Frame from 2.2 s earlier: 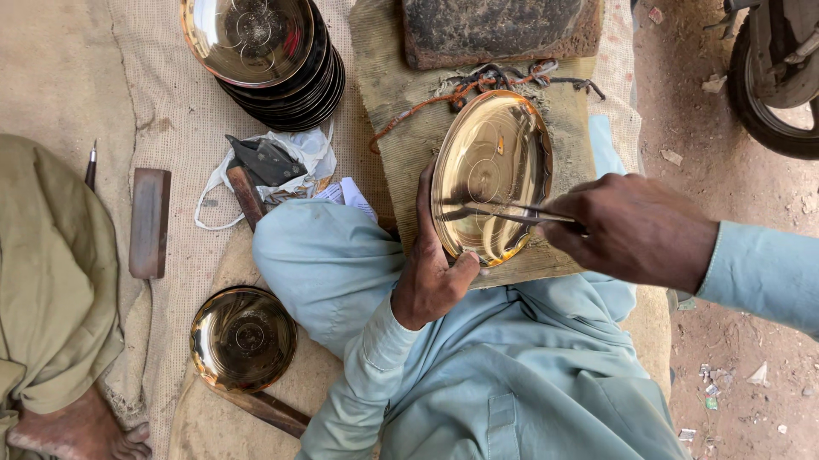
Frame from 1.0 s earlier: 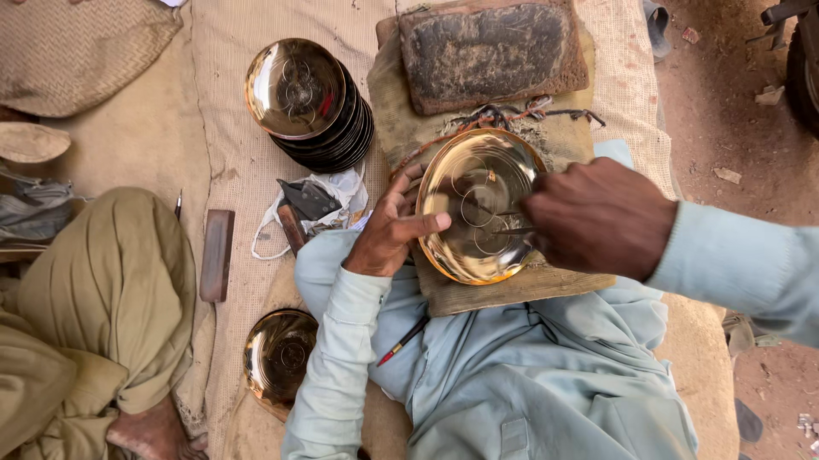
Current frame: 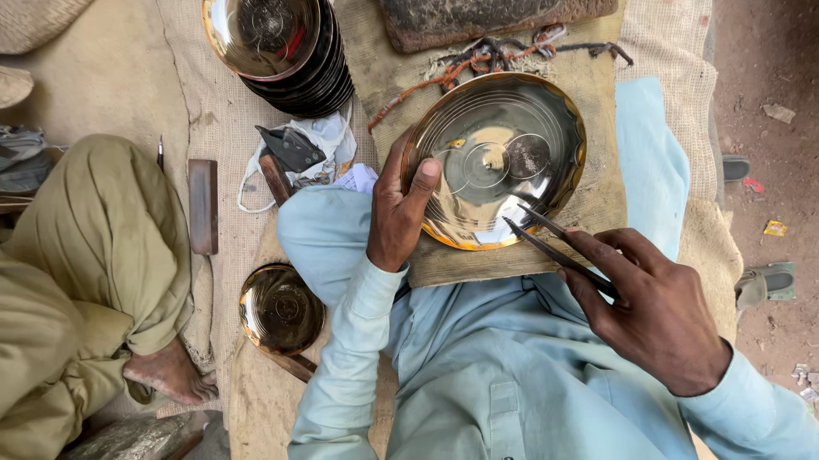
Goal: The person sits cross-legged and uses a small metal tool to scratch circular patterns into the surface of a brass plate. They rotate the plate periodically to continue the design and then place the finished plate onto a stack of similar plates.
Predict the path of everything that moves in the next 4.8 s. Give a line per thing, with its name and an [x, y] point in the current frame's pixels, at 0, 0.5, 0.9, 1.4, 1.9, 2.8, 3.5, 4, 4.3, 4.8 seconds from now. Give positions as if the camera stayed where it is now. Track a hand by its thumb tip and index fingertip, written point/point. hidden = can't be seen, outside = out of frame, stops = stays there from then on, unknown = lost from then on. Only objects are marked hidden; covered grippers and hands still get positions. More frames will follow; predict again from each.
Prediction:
metal divider compass: [563, 248] [555, 248] [513, 216] [488, 196] [537, 221] [539, 214] [505, 200] [492, 188] [481, 196] [517, 191]
left hand: [431, 165]/[423, 127] [431, 167]/[422, 129] [442, 193]/[420, 133] [437, 193]/[415, 134] [446, 190]/[420, 133] [449, 189]/[424, 132] [445, 198]/[426, 128] [450, 194]/[430, 124] stops
right hand: [571, 282]/[566, 236] [564, 282]/[553, 232] [559, 239]/[534, 209] [537, 225]/[533, 205] [548, 250]/[546, 205] [549, 239]/[549, 199] [552, 229]/[526, 208] [523, 203]/[527, 192] [528, 241]/[518, 223] [566, 216]/[524, 193]

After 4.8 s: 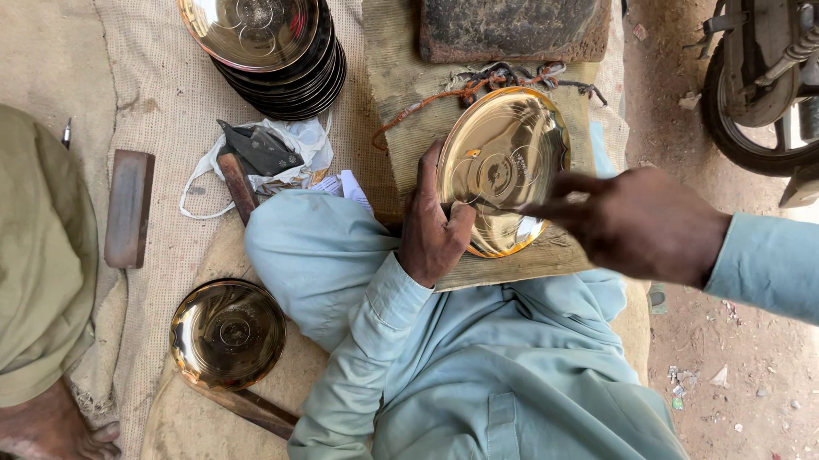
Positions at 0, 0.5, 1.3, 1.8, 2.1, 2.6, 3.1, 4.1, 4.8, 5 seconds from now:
engraved brass plate: [503, 171] [503, 172] [490, 176] [500, 155] [496, 185] [492, 168] [490, 168] stops
metal divider compass: [525, 211] [535, 210] [525, 188] [595, 45] [502, 65] [554, 250] [539, 247] [517, 214] [536, 219] [539, 218]
left hand: [461, 207]/[449, 135] [460, 208]/[451, 136] [445, 194]/[432, 144] [450, 200]/[433, 150] [449, 221]/[436, 157] [444, 174]/[429, 136] [443, 174]/[421, 135] [448, 211]/[413, 145] [452, 212]/[415, 141] [453, 213]/[418, 140]
right hand: [571, 235]/[530, 214] [557, 232]/[551, 214] [541, 206]/[562, 197] [564, 94]/[595, 67] [513, 104]/[535, 70] [559, 279]/[555, 232] [546, 279]/[539, 233] [550, 235]/[525, 213] [542, 247]/[538, 201] [543, 248]/[541, 199]

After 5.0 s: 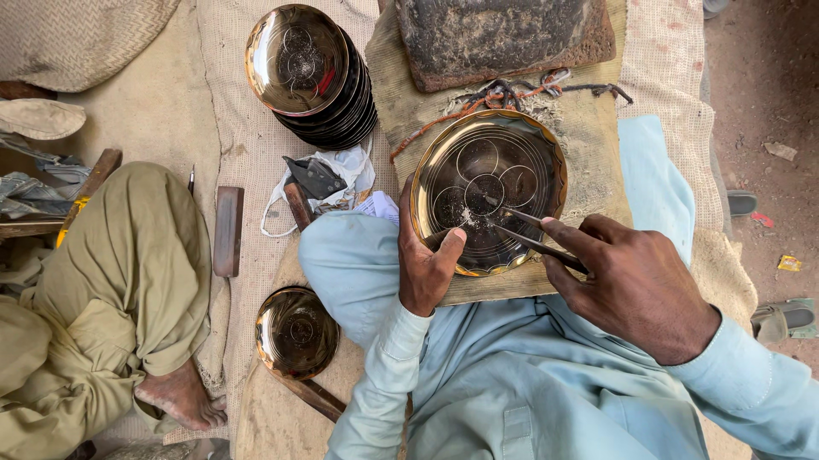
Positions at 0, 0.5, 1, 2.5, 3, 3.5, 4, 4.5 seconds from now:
engraved brass plate: [489, 192] [484, 194] [480, 199] [454, 205] [449, 204] [466, 205] [387, 190] [274, 65]
metal divider compass: [540, 238] [538, 237] [539, 238] [518, 220] [529, 214] [532, 218] [588, 200] [593, 253]
left hand: [458, 235]/[423, 171] [460, 233]/[422, 173] [461, 233]/[423, 172] [461, 242]/[425, 169] [457, 241]/[421, 168] [460, 238]/[426, 163] [373, 214]/[351, 176] [300, 161]/[266, 154]
right hand: [544, 268]/[544, 218] [546, 271]/[540, 219] [545, 268]/[543, 220] [566, 245]/[523, 220] [542, 243]/[544, 206] [535, 216]/[563, 232] [574, 233]/[586, 189] [592, 276]/[600, 247]

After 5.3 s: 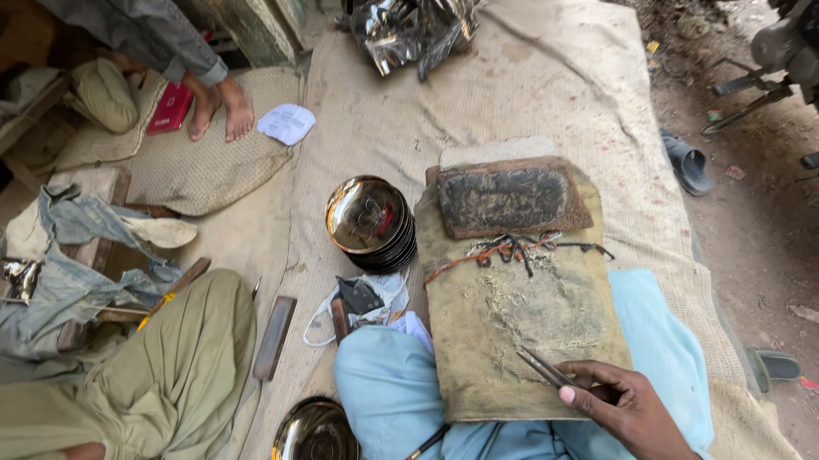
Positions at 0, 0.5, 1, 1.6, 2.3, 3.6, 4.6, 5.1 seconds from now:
brass plate with orange rim: [315, 433] [315, 433] [315, 433] [483, 324] [504, 313] stops
metal divider compass: [548, 372] [548, 373] [557, 383] [594, 386] [566, 376] [540, 348] [553, 350] [531, 344]
right hand: [562, 389]/[564, 374] [563, 392]/[562, 379] [575, 396]/[574, 386] [607, 422]/[614, 383] [570, 405]/[561, 355] [568, 362]/[553, 346] [560, 375]/[554, 336] [576, 374]/[539, 343]

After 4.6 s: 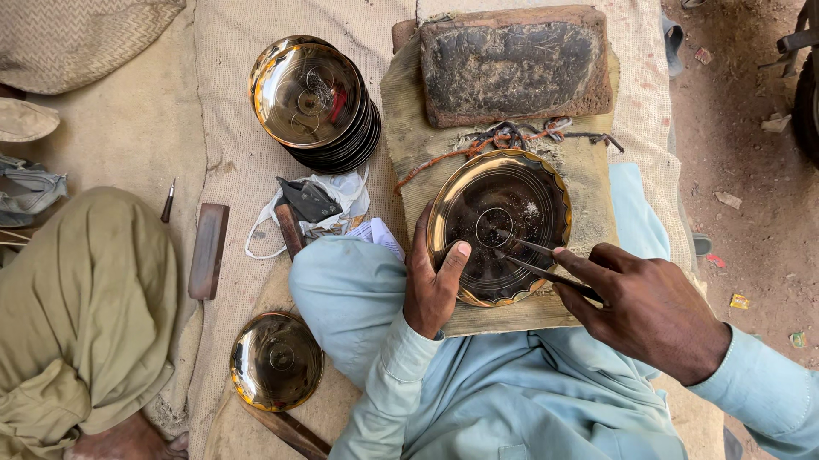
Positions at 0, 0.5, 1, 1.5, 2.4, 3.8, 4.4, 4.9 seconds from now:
brass plate with orange rim: [499, 227] [504, 228] [500, 226] [498, 226] [492, 219] [515, 215] stops
metal divider compass: [550, 267] [524, 261] [515, 265] [543, 249] [480, 229] [569, 292] [558, 292] [528, 258]
left hand: [465, 243]/[439, 199] [478, 267]/[449, 201] [475, 268]/[448, 202] [470, 265]/[446, 198] [467, 261]/[443, 200] [468, 222]/[459, 183] [468, 223]/[456, 181] [465, 222]/[453, 179]
right hand: [557, 295]/[551, 251] [577, 294]/[532, 258] [581, 306]/[566, 290] [574, 268]/[552, 242] [542, 252]/[551, 248] [571, 324]/[573, 281] [561, 320]/[559, 277] [565, 269]/[570, 267]

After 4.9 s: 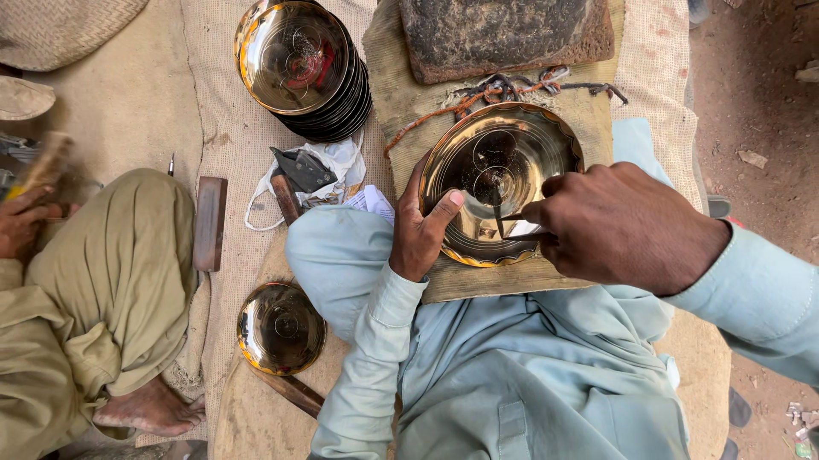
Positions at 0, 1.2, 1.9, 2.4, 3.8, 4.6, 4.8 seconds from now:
metal divider compass: [525, 227] [511, 223] [528, 235] [542, 214] [614, 182] [541, 262] [537, 261]
left hand: [457, 192]/[445, 148] [460, 211]/[448, 151] [458, 217]/[444, 154] [459, 219]/[447, 155] [457, 223]/[456, 164] [455, 228]/[415, 172] [455, 227]/[413, 174]
right hand: [563, 238]/[569, 235] [571, 257]/[530, 224] [601, 282]/[606, 263] [568, 246]/[554, 214] [590, 220]/[605, 197] [546, 293]/[544, 241] [549, 293]/[538, 241]

